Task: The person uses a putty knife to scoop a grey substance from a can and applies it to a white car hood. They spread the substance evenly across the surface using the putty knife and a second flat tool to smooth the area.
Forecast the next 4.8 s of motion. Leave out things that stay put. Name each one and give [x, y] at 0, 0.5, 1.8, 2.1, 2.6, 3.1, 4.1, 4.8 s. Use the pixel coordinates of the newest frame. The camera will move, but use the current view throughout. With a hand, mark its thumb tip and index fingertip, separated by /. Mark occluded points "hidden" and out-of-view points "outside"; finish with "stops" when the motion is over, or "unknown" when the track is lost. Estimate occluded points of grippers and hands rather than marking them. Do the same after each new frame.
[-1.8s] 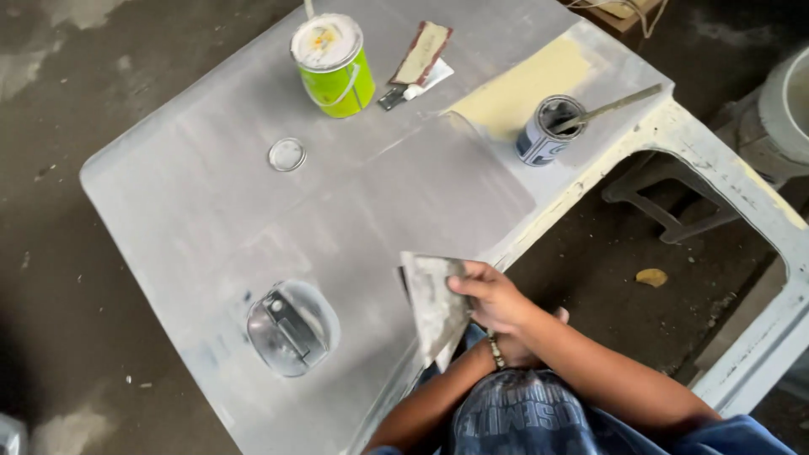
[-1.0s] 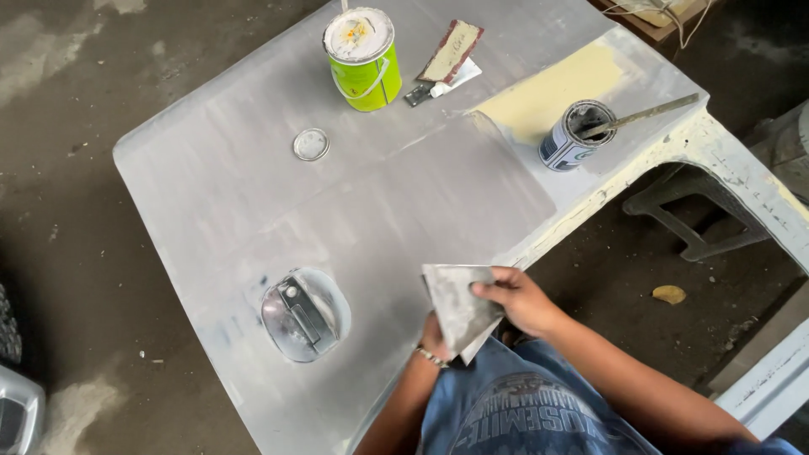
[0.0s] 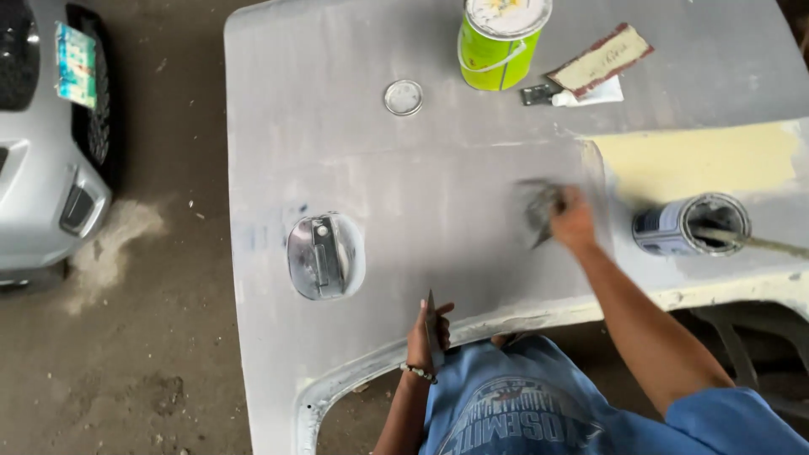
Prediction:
triangular metal putty scraper: [431, 326] [455, 329] [400, 340] [429, 329] [526, 316] [594, 287] [518, 326] [547, 320]
dark stained metal putty scraper: [540, 211] [490, 208] [421, 323] [448, 319] [566, 306] [609, 269] [534, 307] [555, 294]
left hand: [422, 301]/[452, 306] [436, 323]/[461, 310] [380, 347]/[390, 342] [402, 329]/[412, 326] [501, 299]/[499, 312] [585, 292]/[580, 283] [509, 336]/[498, 325] [536, 330]/[521, 319]
right hand: [550, 203]/[555, 190] [500, 193]/[499, 179] [420, 319]/[429, 319] [456, 315]/[461, 327] [573, 301]/[555, 303] [618, 273]/[615, 269] [549, 328]/[534, 281] [555, 219]/[559, 190]

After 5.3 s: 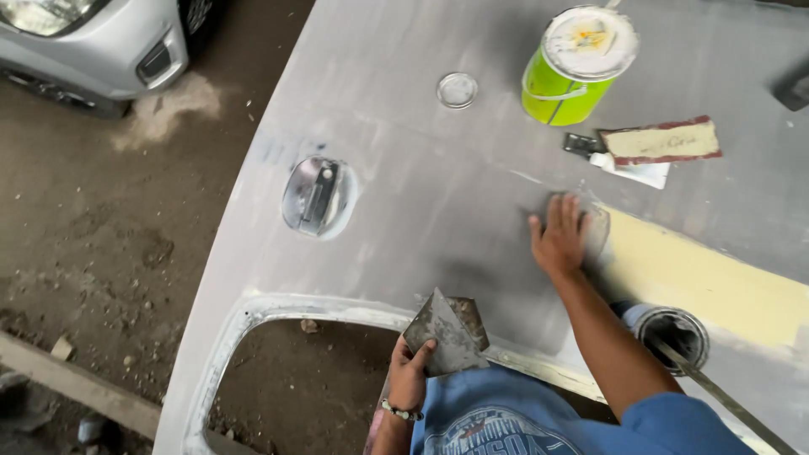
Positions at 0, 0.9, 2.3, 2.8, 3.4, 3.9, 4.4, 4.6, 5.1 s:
triangular metal putty scraper: [449, 337] [413, 326] [337, 259] [338, 264] [400, 269] [408, 252] [509, 310] [525, 330] [508, 308]
dark stained metal putty scraper: [469, 321] [431, 304] [345, 248] [341, 259] [418, 261] [495, 279] [543, 330] [548, 326] [522, 325]
blue and white can of grey putty: [664, 336] [664, 336] [664, 336] [664, 336] [664, 336] [664, 336] [664, 336] [664, 336] [686, 316]
left hand: [431, 342]/[428, 328] [398, 334]/[395, 319] [306, 248]/[287, 220] [287, 194]/[264, 173] [380, 265]/[373, 248] [396, 257]/[393, 264] [498, 293]/[495, 300] [532, 299]/[530, 304] [510, 304]/[509, 300]
right hand: [532, 217]/[556, 196] [439, 269]/[422, 250] [345, 246]/[342, 244] [341, 249]/[339, 245] [427, 246]/[420, 250] [504, 277]/[500, 274] [563, 335]/[559, 323] [565, 332]/[560, 324] [650, 323]/[718, 326]

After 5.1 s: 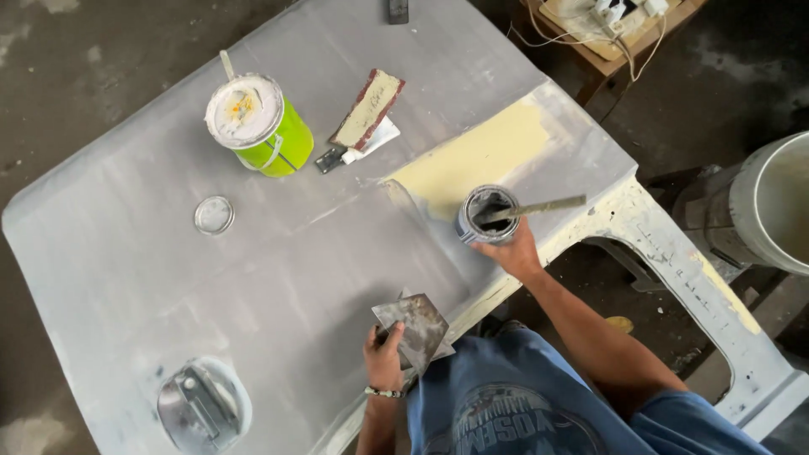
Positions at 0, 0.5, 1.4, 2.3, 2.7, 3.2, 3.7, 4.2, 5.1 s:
triangular metal putty scraper: [402, 329] [414, 334] [436, 371] [472, 368] [487, 324] [451, 322] [379, 265] [369, 258] [366, 257]
dark stained metal putty scraper: [421, 327] [437, 330] [445, 361] [476, 357] [505, 313] [474, 251] [437, 212] [425, 202] [405, 194]
blue and white can of grey putty: [488, 216] [557, 171] [568, 171] stops
long flat putty-coated stirring stick: [535, 209] [617, 160] [625, 165] stops
left hand: [399, 325]/[398, 322] [410, 332]/[405, 345] [419, 366]/[425, 357] [451, 372]/[457, 347] [482, 317]/[481, 312] [430, 322]/[439, 321] [357, 259]/[363, 266] [350, 251]/[353, 272] [350, 251]/[355, 268]
right hand: [475, 244]/[504, 206] [536, 198]/[577, 157] [470, 306]/[434, 283] [485, 353]/[463, 340] [511, 324]/[490, 292] [481, 251]/[476, 244] [443, 207]/[445, 200] [426, 198]/[435, 185] [412, 192]/[426, 182]

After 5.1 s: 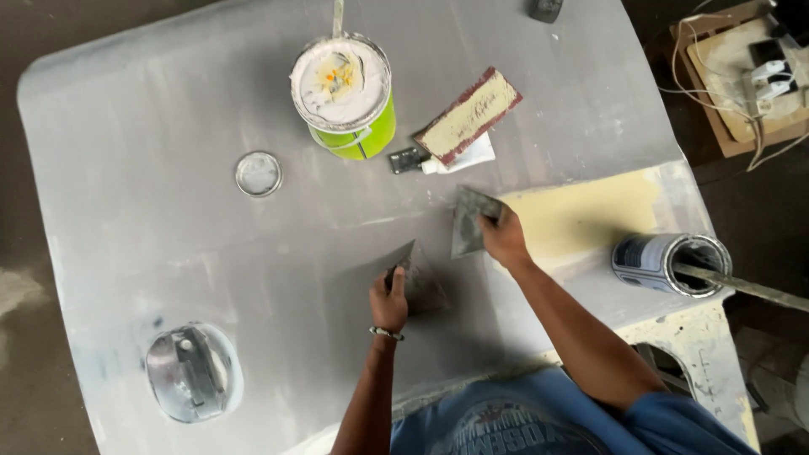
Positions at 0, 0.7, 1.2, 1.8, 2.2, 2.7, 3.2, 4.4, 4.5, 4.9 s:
triangular metal putty scraper: [417, 281] [417, 282] [418, 282] [423, 282] [426, 292] [378, 295] [410, 309] [455, 323] [479, 334] [522, 385]
dark stained metal putty scraper: [474, 220] [464, 223] [487, 234] [499, 242] [485, 243] [386, 259] [419, 278] [455, 283] [478, 289] [622, 388]
left hand: [402, 271]/[401, 287] [401, 268]/[398, 291] [403, 269]/[397, 294] [405, 269]/[401, 293] [396, 277]/[404, 280] [353, 287]/[361, 290] [384, 291]/[394, 287] [426, 308]/[431, 302] [457, 312]/[463, 315] [524, 364]/[514, 362]
right hand: [485, 222]/[500, 212] [474, 221]/[489, 211] [497, 235]/[512, 218] [502, 241]/[516, 221] [497, 241]/[495, 235] [412, 265]/[401, 253] [565, 192]/[600, 175] [526, 268]/[534, 241] [517, 299]/[518, 275] [653, 389]/[628, 377]

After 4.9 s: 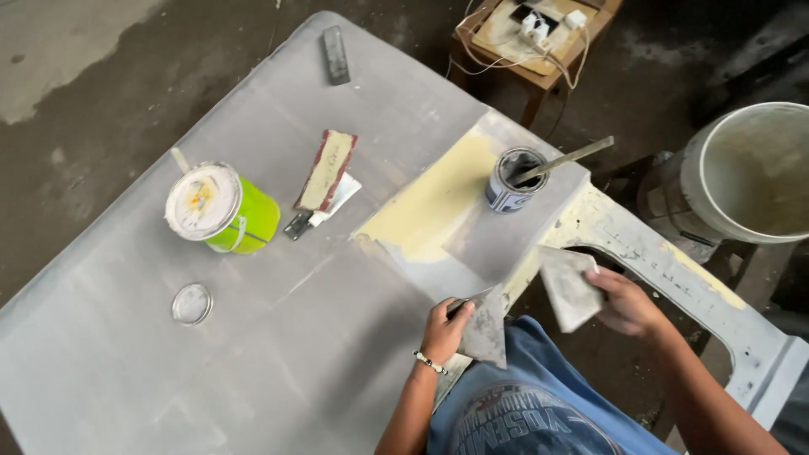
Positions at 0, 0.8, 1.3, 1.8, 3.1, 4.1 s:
triangular metal putty scraper: [484, 326] [561, 296] [533, 259] [549, 239] [519, 186] [525, 175]
dark stained metal putty scraper: [569, 286] [632, 338] [626, 232] [632, 184] [713, 149] [734, 202]
long flat putty-coated stirring stick: [564, 159] [564, 159] [564, 159] [610, 131] [674, 96] [677, 167]
left hand: [474, 305]/[471, 312] [551, 277]/[545, 296] [504, 249]/[513, 253] [520, 238]/[526, 241] [494, 186]/[489, 189] [499, 174]/[498, 173]
right hand: [589, 271]/[570, 275] [625, 321]/[623, 309] [636, 200]/[629, 205] [615, 133]/[610, 137] [703, 87]/[686, 116] [701, 200]/[665, 179]

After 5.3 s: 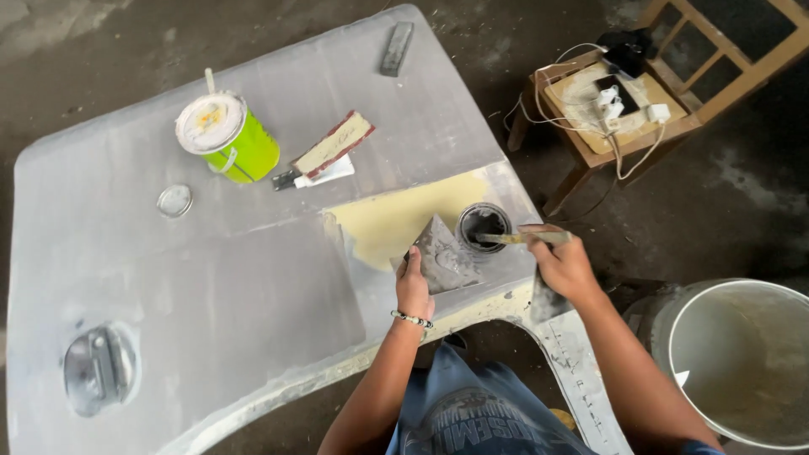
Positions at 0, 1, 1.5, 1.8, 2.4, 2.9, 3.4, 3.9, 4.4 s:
triangular metal putty scraper: [442, 258] [358, 298] [335, 299] [340, 304] [338, 313] [334, 311] [343, 325] [353, 331] [347, 334]
dark stained metal putty scraper: [547, 298] [419, 341] [375, 325] [376, 300] [377, 309] [394, 335] [389, 319] [384, 261] [374, 259]
left hand: [413, 249]/[421, 248] [333, 294]/[342, 314] [323, 311]/[337, 292] [342, 317]/[341, 292] [308, 313]/[323, 301] [319, 323]/[333, 319] [354, 339]/[346, 316] [335, 333]/[352, 337] [321, 341]/[344, 338]
right hand: [536, 243]/[526, 231] [430, 326]/[427, 322] [380, 318]/[378, 310] [384, 290]/[382, 282] [368, 317]/[360, 298] [405, 335]/[404, 317] [394, 315]/[392, 307] [395, 265]/[387, 254] [387, 259]/[379, 257]

